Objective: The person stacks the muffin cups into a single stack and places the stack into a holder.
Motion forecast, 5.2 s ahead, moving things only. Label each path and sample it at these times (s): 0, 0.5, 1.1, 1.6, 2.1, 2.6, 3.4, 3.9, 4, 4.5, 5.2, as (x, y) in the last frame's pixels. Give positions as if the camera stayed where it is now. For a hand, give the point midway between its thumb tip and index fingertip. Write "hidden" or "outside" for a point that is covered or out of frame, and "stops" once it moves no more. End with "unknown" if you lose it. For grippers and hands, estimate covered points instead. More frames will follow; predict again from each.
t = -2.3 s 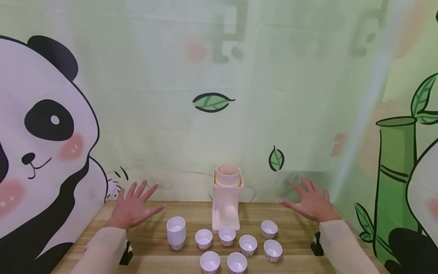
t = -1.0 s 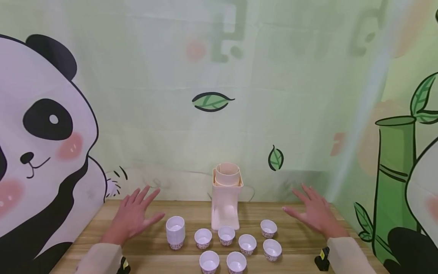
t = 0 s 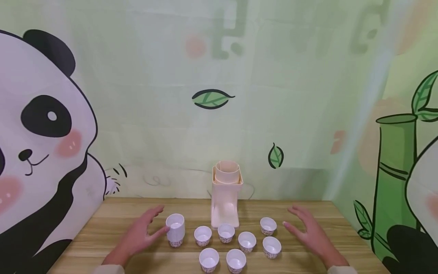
white patterned muffin cup: (272, 247) (272, 247) (272, 247) (272, 247) (272, 247) (272, 247) (273, 246) (271, 242) (270, 242) (263, 237) (248, 232)
left hand: (169, 210) (172, 213) (175, 213) stops
right hand: (279, 210) (276, 218) (270, 230) (265, 235) (263, 236) (263, 236) (263, 235) (263, 231) (263, 231) (256, 227) (242, 222)

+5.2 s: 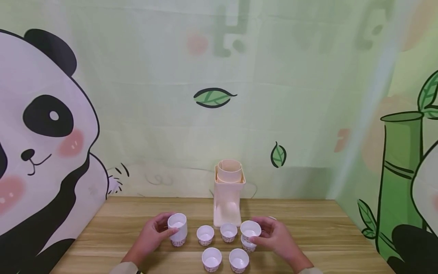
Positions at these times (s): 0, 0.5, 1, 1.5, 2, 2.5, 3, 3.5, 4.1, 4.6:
white patterned muffin cup: (250, 231) (239, 227) (229, 224) (221, 219) (210, 214) (199, 214) (189, 213) (181, 214) (178, 215) (177, 220)
right hand: (245, 222) (234, 218) (225, 214) (218, 210) (209, 206) (199, 206) (189, 205) (181, 206) (178, 208) (178, 210)

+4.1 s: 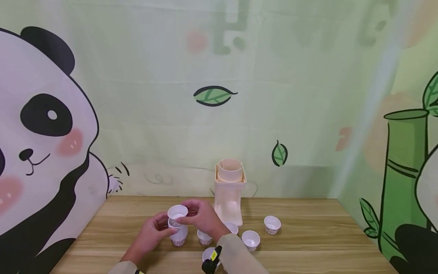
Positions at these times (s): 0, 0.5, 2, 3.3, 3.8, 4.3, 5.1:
right hand: (179, 207) (178, 210) (179, 212) (187, 211) (202, 209) (218, 207) (243, 207)

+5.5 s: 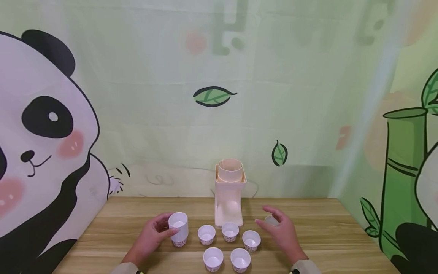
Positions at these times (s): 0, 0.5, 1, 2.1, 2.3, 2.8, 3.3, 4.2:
right hand: (253, 207) (262, 209) (265, 212) (264, 215) (264, 215) (264, 216) (264, 215) (259, 211)

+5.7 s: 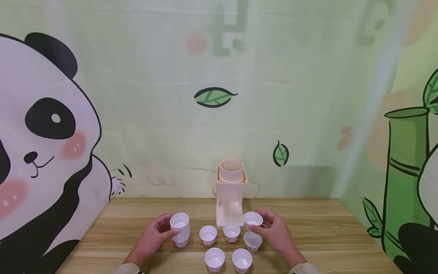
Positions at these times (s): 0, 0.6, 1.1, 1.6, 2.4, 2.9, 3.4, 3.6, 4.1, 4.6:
white patterned muffin cup: (253, 221) (243, 223) (236, 224) (227, 223) (210, 221) (202, 217) (196, 216) (195, 215) (190, 214) (184, 213)
right hand: (247, 212) (237, 214) (231, 214) (224, 213) (208, 212) (202, 208) (195, 206) (194, 206) (189, 205) (184, 205)

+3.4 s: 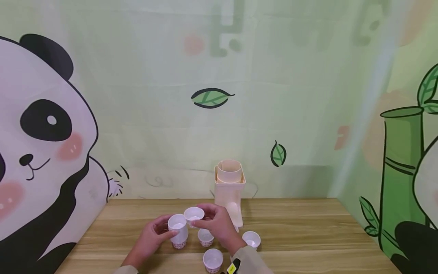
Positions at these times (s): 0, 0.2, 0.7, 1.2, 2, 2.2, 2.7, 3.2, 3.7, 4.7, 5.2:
white patterned muffin cup: (194, 217) (193, 216) (188, 215) (182, 214) (179, 216) (178, 217) (178, 221) stops
right hand: (193, 207) (192, 207) (187, 206) (182, 206) (179, 207) (179, 208) (178, 212) (178, 211) (178, 212) (179, 212) (183, 213)

